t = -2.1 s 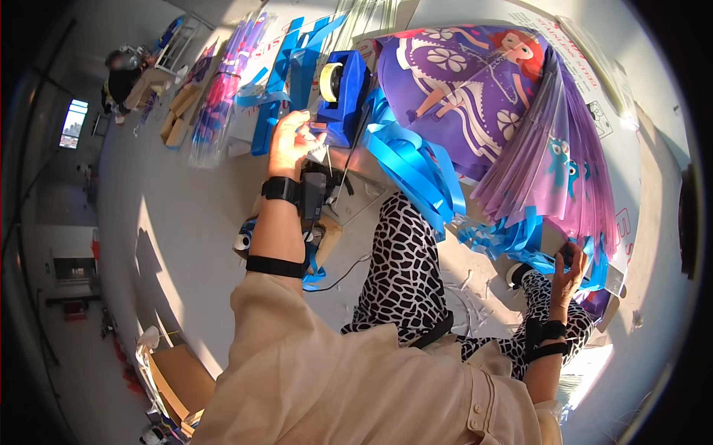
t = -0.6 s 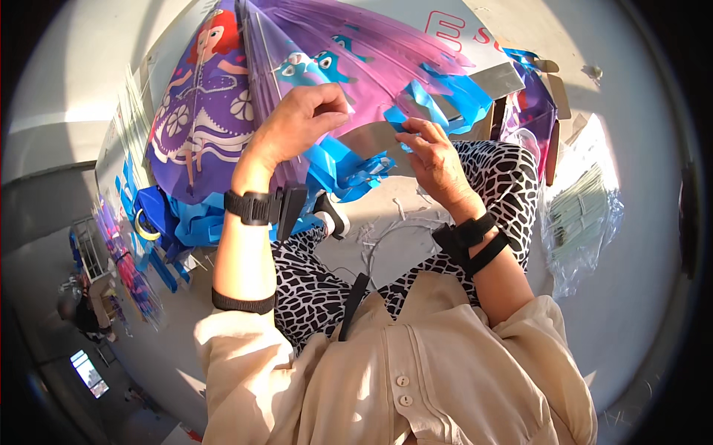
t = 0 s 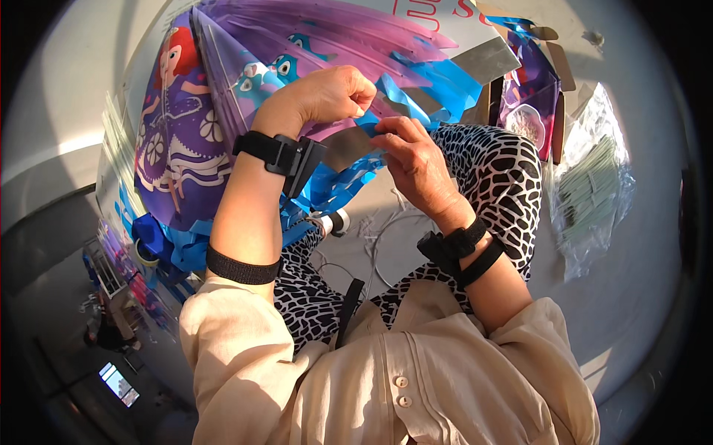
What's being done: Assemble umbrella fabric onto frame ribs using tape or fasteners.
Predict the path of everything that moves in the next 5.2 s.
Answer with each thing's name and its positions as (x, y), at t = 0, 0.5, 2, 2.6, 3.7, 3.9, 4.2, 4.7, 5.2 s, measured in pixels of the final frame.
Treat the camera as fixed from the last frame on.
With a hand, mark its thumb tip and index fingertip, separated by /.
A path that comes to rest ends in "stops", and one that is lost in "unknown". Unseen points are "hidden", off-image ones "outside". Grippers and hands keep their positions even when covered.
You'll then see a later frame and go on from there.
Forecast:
pink and purple printed fabric with ribs: (273, 72) (273, 72) (270, 73) (275, 83) (256, 97) (258, 92) (254, 96) (264, 91) (263, 85)
blue ribbon strip: hidden hidden hidden hidden (304, 197) (304, 194) (327, 149) (405, 146) (396, 155)
left hand: (356, 115)/(350, 111) (353, 111)/(346, 109) (340, 95)/(311, 87) (242, 183)/(242, 179) (274, 173)/(278, 177) (268, 173)/(273, 181) (274, 176)/(278, 183) (372, 133)/(369, 109) (352, 133)/(379, 166)
right hand: (393, 156)/(378, 141) (368, 115)/(373, 119) (374, 126)/(394, 122) (326, 178)/(334, 172) (276, 164)/(272, 162) (265, 151)/(265, 149) (275, 97)/(276, 91) (396, 145)/(400, 134) (389, 153)/(404, 122)

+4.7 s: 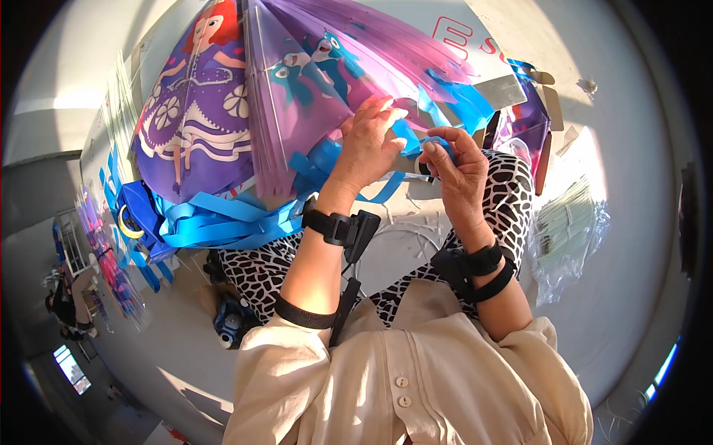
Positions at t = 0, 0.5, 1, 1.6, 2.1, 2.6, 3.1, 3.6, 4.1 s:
pink and purple printed fabric with ribs: (306, 76) (320, 66) (320, 66) (320, 63) (319, 62) (317, 60) (314, 64) (307, 73) (303, 77)
blue ribbon strip: (432, 147) (427, 151) (418, 155) (414, 103) (413, 99) (412, 100) (417, 102) (401, 122) hidden
left hand: (397, 135)/(398, 113) (400, 122)/(411, 158) (401, 147)/(395, 153) (405, 87)/(396, 88) (406, 86)/(397, 84) (401, 89)/(389, 82) (398, 74)/(382, 73) (277, 148)/(279, 149) (275, 151)/(274, 154)
right hand: (426, 144)/(428, 136) (417, 150)/(436, 126) (415, 166)/(424, 145) (425, 108)/(430, 119) (422, 107)/(431, 118) (422, 108)/(428, 115) (422, 112)/(439, 120) (403, 146)/(406, 145) (302, 176)/(301, 150)

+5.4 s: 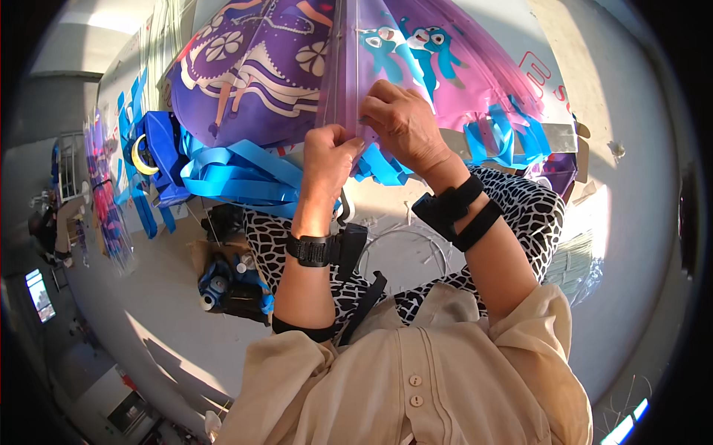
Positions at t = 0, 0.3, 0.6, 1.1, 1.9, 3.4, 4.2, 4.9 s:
pink and purple printed fabric with ribs: (390, 56) (388, 56) (397, 56) (410, 51) (410, 51) (403, 49) (383, 58) (397, 53)
blue ribbon strip: (379, 161) (414, 148) (478, 128) (519, 139) (503, 157) (487, 122) (477, 136) hidden
left hand: (363, 137)/(360, 144) (367, 146)/(362, 154) (413, 142)/(404, 138) (493, 108)/(490, 137) (488, 149)/(482, 156) (476, 97)/(460, 88) (328, 123)/(329, 131) (357, 124)/(358, 137)
right hand: (369, 122)/(368, 117) (389, 69)/(395, 65) (472, 81)/(472, 77) (526, 138)/(515, 133) (514, 172)/(512, 148) (498, 135)/(500, 148) (426, 154)/(435, 149) (386, 137)/(378, 125)

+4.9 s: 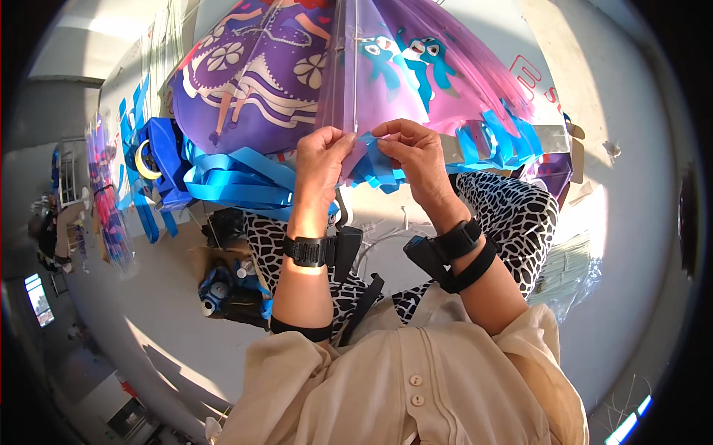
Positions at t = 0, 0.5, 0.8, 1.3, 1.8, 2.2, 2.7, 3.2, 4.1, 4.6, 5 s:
pink and purple printed fabric with ribs: (390, 61) (386, 61) (388, 60) (384, 63) (391, 59) (391, 59) (386, 57) (386, 55) (373, 66) (378, 61) (384, 58)
blue ribbon strip: (374, 150) (393, 171) (431, 144) (511, 150) (494, 156) (488, 129) (477, 125) (477, 125) (467, 141) hidden hidden
blue ribbon strip: hidden hidden hidden hidden hidden hidden hidden hidden (358, 158) (362, 150) (381, 133)
left hand: (352, 131)/(353, 143) (368, 140)/(366, 146) (377, 142)/(373, 145) (469, 108)/(466, 103) (491, 147)/(480, 151) (482, 114)/(472, 111) (473, 115)/(463, 108) (466, 96)/(453, 87) (323, 125)/(327, 126) (317, 114)/(331, 137) (342, 110)/(343, 133)
right hand: (380, 143)/(373, 132) (382, 134)/(380, 128) (408, 74)/(409, 71) (503, 143)/(503, 140) (491, 159)/(503, 141) (495, 132)/(497, 140) (488, 130)/(493, 139) (490, 130)/(495, 139) (364, 155)/(372, 146) (359, 131)/(351, 127) (383, 138)/(386, 123)

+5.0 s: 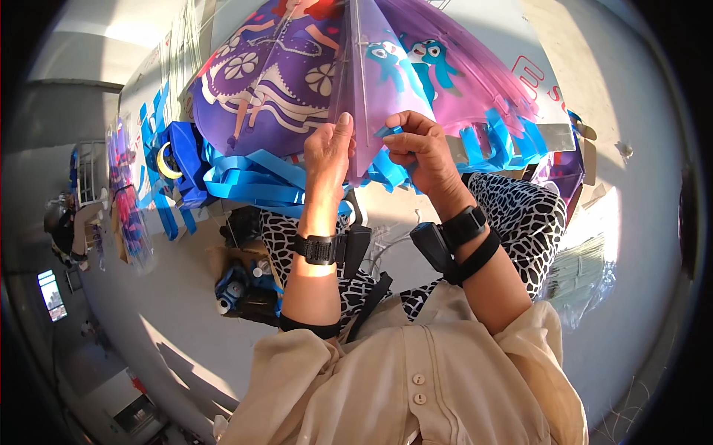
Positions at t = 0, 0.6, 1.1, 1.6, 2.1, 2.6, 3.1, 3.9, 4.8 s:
pink and purple printed fabric with ribs: (390, 65) (393, 63) (400, 63) (402, 60) (411, 59) (411, 59) (404, 61) (396, 59) (391, 69)
blue ribbon strip: (387, 136) (396, 163) (428, 132) (529, 129) (499, 139) (495, 126) (487, 124) (483, 123) (473, 146)
left hand: (350, 115)/(353, 137) (384, 137)/(379, 143) (403, 128)/(405, 131) (489, 114)/(481, 110) (511, 121)/(491, 134) (496, 111)/(485, 109) (491, 110)/(482, 104) (465, 80)/(453, 81) (331, 121)/(333, 127)
right hand: (388, 140)/(392, 126) (396, 132)/(395, 129) (428, 79)/(433, 78) (526, 130)/(531, 125) (500, 138)/(509, 134) (503, 126)/(503, 135) (500, 123)/(503, 130) (498, 127)/(506, 131) (380, 164)/(385, 146)

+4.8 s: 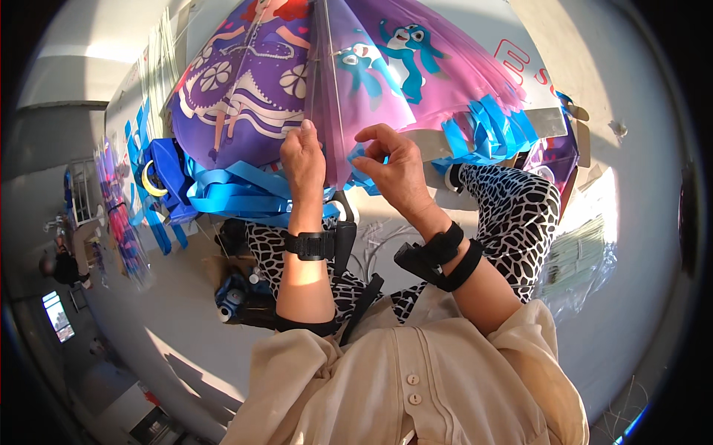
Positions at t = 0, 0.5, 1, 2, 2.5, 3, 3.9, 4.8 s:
pink and purple printed fabric with ribs: (368, 65) (370, 59) (369, 61) (394, 55) stops
blue ribbon strip: (361, 161) (389, 142) (385, 133) (505, 135) (485, 153) (485, 147) (478, 130) (470, 120)
left hand: (308, 124)/(312, 130) (367, 140)/(365, 142) (371, 138)/(371, 141) (491, 94)/(488, 133) (484, 149)/(471, 142) (481, 136)/(476, 122) (468, 110)/(462, 114) (469, 101)/(461, 98)
right hand: (361, 164)/(365, 145) (390, 146)/(384, 127) (384, 127)/(380, 120) (499, 136)/(510, 115) (489, 159)/(489, 148) (490, 151)/(496, 163) (486, 136)/(488, 148) (480, 120)/(482, 132)

